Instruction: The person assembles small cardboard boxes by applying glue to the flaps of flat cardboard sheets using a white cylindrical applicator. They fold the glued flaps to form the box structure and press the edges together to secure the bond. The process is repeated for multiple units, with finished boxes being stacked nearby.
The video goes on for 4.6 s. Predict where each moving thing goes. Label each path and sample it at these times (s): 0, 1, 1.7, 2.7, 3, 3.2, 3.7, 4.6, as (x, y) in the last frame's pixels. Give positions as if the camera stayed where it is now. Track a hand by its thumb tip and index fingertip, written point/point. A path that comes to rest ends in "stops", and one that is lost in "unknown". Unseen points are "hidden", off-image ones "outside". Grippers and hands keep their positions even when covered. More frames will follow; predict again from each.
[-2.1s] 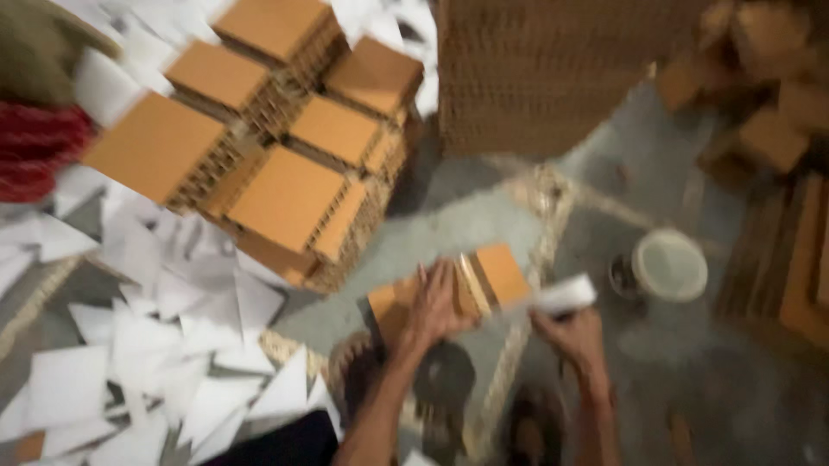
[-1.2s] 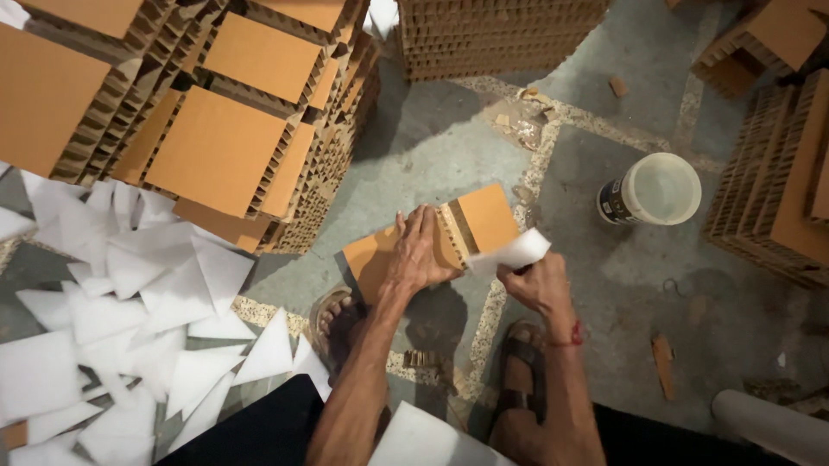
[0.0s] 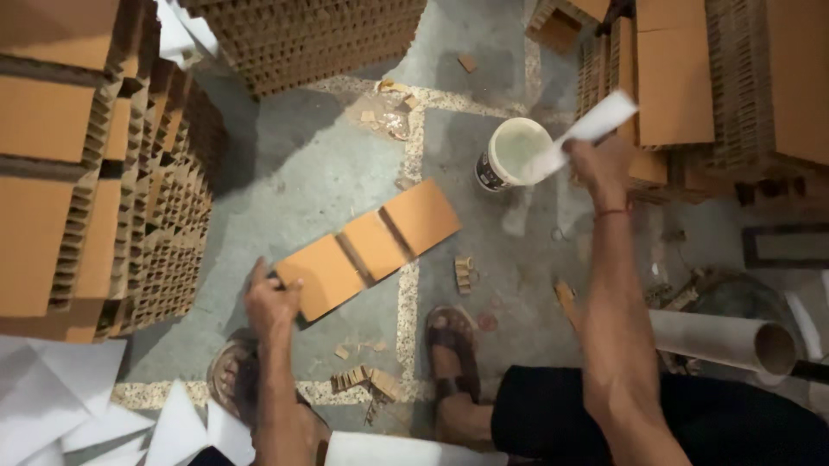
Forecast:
white foam glue applicator: (583, 133) (456, 217) (423, 195) (432, 207) (441, 210) (378, 236) (345, 265) (337, 238)
three-panel honeycomb cardboard strip: (372, 247) (391, 234) (391, 232) (390, 230) (389, 230) (388, 228) (387, 223) (386, 232)
left hand: (299, 281)/(269, 263) (339, 270)/(293, 252) (337, 271)/(304, 243) stops
right hand: (566, 142)/(577, 137) (455, 225)/(465, 220) (423, 201)/(426, 192) (440, 221)/(442, 210) (446, 225)/(455, 211) (388, 245)/(395, 232) (352, 262)/(363, 251) (351, 250)/(355, 235)

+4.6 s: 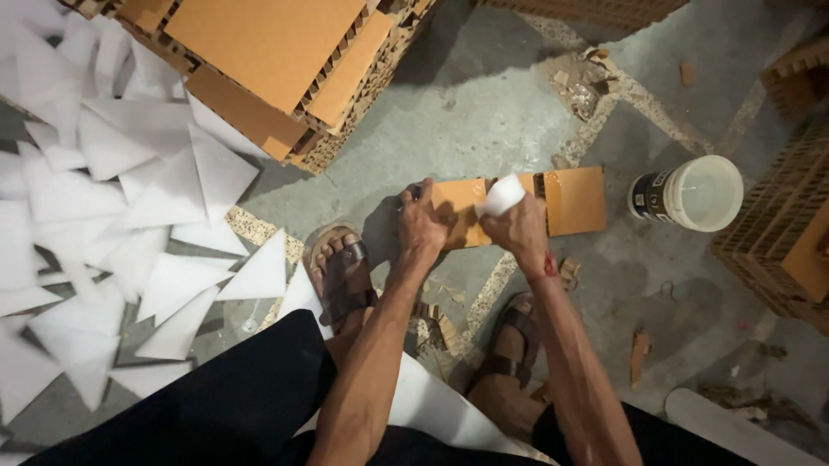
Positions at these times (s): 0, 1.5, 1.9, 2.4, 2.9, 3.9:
white foam glue applicator: (500, 197) (688, 284) (650, 264) (639, 269) stops
three-panel honeycomb cardboard strip: (513, 207) (515, 213) (514, 214) (510, 209) (494, 187) (494, 182)
left hand: (448, 217)/(427, 177) (445, 224)/(426, 182) (446, 220)/(429, 179) (447, 211)/(411, 193) (482, 189)/(459, 158) (478, 189)/(461, 156)
right hand: (483, 209)/(493, 197) (703, 283)/(687, 272) (661, 270)/(644, 258) (583, 202)/(594, 201) (503, 204)/(516, 202) (502, 200)/(516, 201)

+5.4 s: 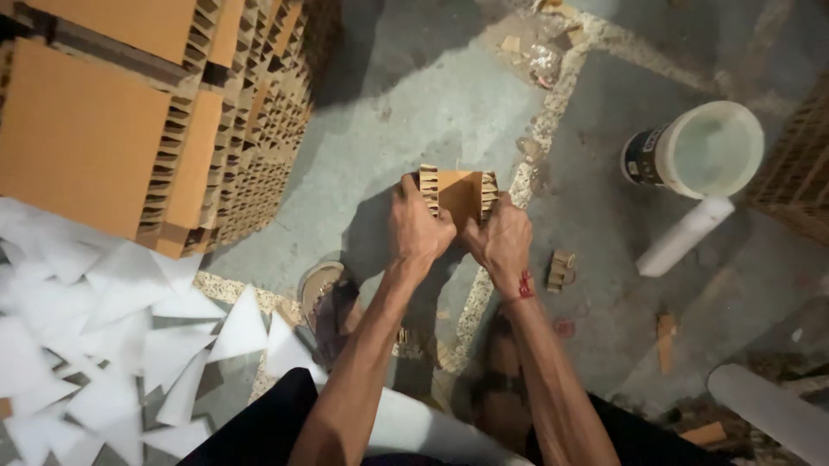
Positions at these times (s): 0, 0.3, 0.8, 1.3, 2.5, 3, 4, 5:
three-panel honeycomb cardboard strip: (457, 197) (458, 204) (456, 199) (455, 200) (469, 192) (473, 169) (473, 169) (472, 195)
thin rubber band: hidden hidden hidden hidden hidden hidden (563, 284) (461, 243)
left hand: (441, 209)/(413, 178) (441, 213)/(412, 179) (439, 213)/(406, 180) (437, 212)/(405, 180) (447, 252)/(426, 204) (518, 339)/(525, 320) (468, 262)/(486, 269) (411, 255)/(412, 196)
right hand: (471, 216)/(494, 211) (472, 215)/(492, 206) (469, 218)/(491, 206) (468, 216)/(490, 209) (490, 271)/(516, 239) (604, 344)/(613, 339) (576, 285)/(571, 274) (500, 247)/(511, 175)

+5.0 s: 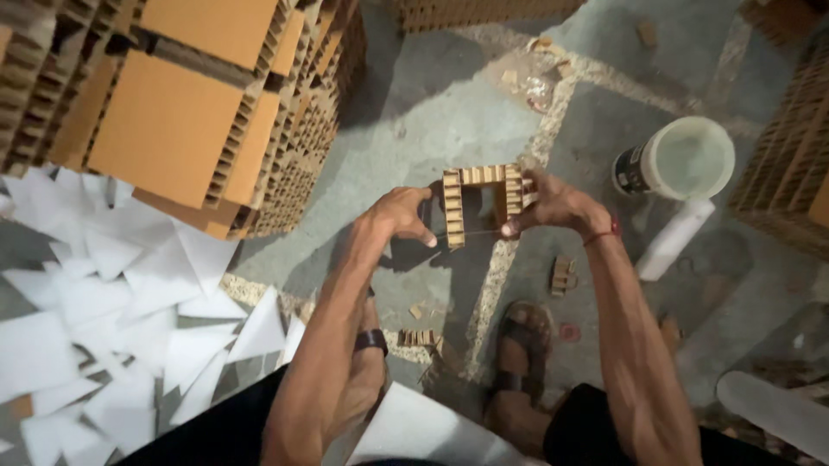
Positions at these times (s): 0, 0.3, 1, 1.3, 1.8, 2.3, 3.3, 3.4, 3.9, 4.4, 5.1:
three-panel honeycomb cardboard strip: (482, 198) (484, 193) (475, 200) (472, 197) (489, 195) (494, 194) (494, 202) (492, 200) (494, 188) (505, 211) hidden
left hand: (428, 243)/(429, 193) (436, 240)/(435, 226) (448, 293)/(446, 261) (470, 235)/(407, 201) (522, 217)/(470, 147) (520, 218)/(469, 152) (478, 244)/(451, 207) (478, 243)/(451, 214) (479, 233)/(446, 202) (449, 215)/(403, 190) (455, 219)/(448, 218)
right hand: (508, 233)/(517, 175) (507, 233)/(522, 174) (504, 238)/(520, 180) (505, 238)/(520, 183) (533, 249)/(541, 210) (519, 240)/(533, 223) (522, 247)/(539, 230) (521, 248)/(534, 228) (519, 238)/(529, 227) (550, 239)/(556, 228) outside

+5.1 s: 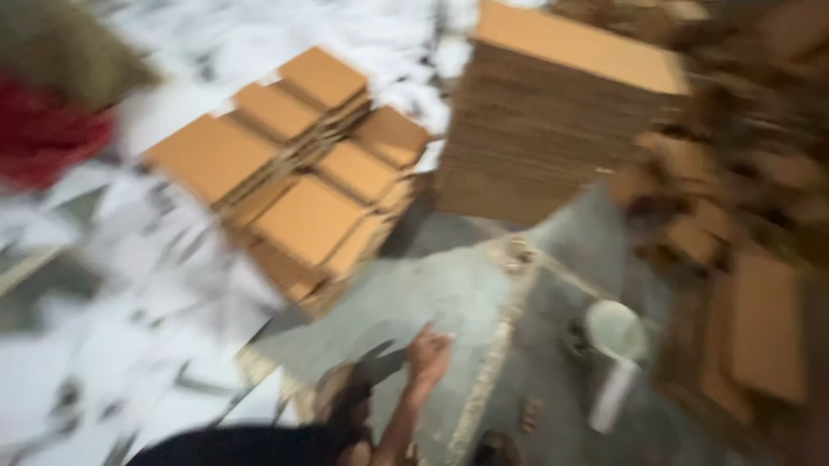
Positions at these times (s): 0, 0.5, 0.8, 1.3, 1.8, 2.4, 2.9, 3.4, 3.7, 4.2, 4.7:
white foam glue applicator: (613, 395) (613, 395) (613, 395) (613, 395) (623, 394) (637, 331) (651, 379) (552, 357) (548, 321) (550, 358) (546, 357)
three-panel honeycomb cardboard strip: (355, 170) (359, 156) (407, 171) (520, 326) (470, 336) (469, 341) (483, 339) (510, 327) (501, 343) (509, 337) (505, 336)
left hand: (453, 333)/(445, 333) (460, 334)/(444, 324) (426, 307)/(444, 312) (440, 328)/(456, 315) (415, 335)/(399, 334) (416, 335)/(396, 338) (425, 332)/(402, 339) (459, 320)/(448, 318) (458, 327)/(449, 323) (456, 327)/(448, 323) (451, 330)/(443, 325)
right hand: (699, 205)/(725, 190) (363, 188)/(391, 145) (415, 212)/(437, 173) (517, 361)/(532, 357) (641, 420)/(619, 400) (621, 334)/(635, 334) (656, 374)/(648, 375) (536, 357)/(548, 350) (530, 317)/(540, 313) (537, 368)/(538, 361) (533, 366)/(537, 360)

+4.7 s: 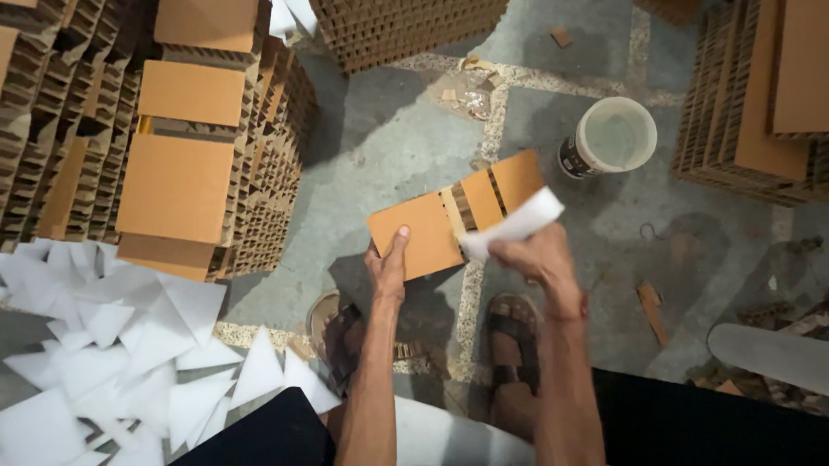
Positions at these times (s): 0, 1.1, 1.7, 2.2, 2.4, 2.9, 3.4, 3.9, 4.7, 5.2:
white foam glue applicator: (513, 224) (524, 231) (488, 160) (513, 236) (605, 201) (650, 130) (692, 126) (551, 217) (504, 209) (504, 166)
three-panel honeycomb cardboard strip: (479, 201) (462, 195) (471, 220) (470, 209) (454, 210) (442, 217) (442, 208) (437, 214) (430, 219) (432, 227)
left hand: (403, 233)/(398, 228) (386, 227)/(390, 222) (399, 233)/(395, 227) (391, 230)/(387, 225) (378, 229)/(372, 225) (441, 251)/(403, 199) (437, 263)/(414, 190) (447, 247)/(430, 177) (449, 262)/(426, 181) (444, 266)/(427, 187)
right hand: (497, 244)/(505, 230) (500, 248)/(506, 240) (466, 172)/(470, 167) (501, 252)/(504, 246) (581, 208)/(584, 201) (626, 146)/(648, 130) (662, 143)/(667, 146) (532, 219)/(533, 217) (486, 224)/(494, 214) (484, 183)/(493, 177)

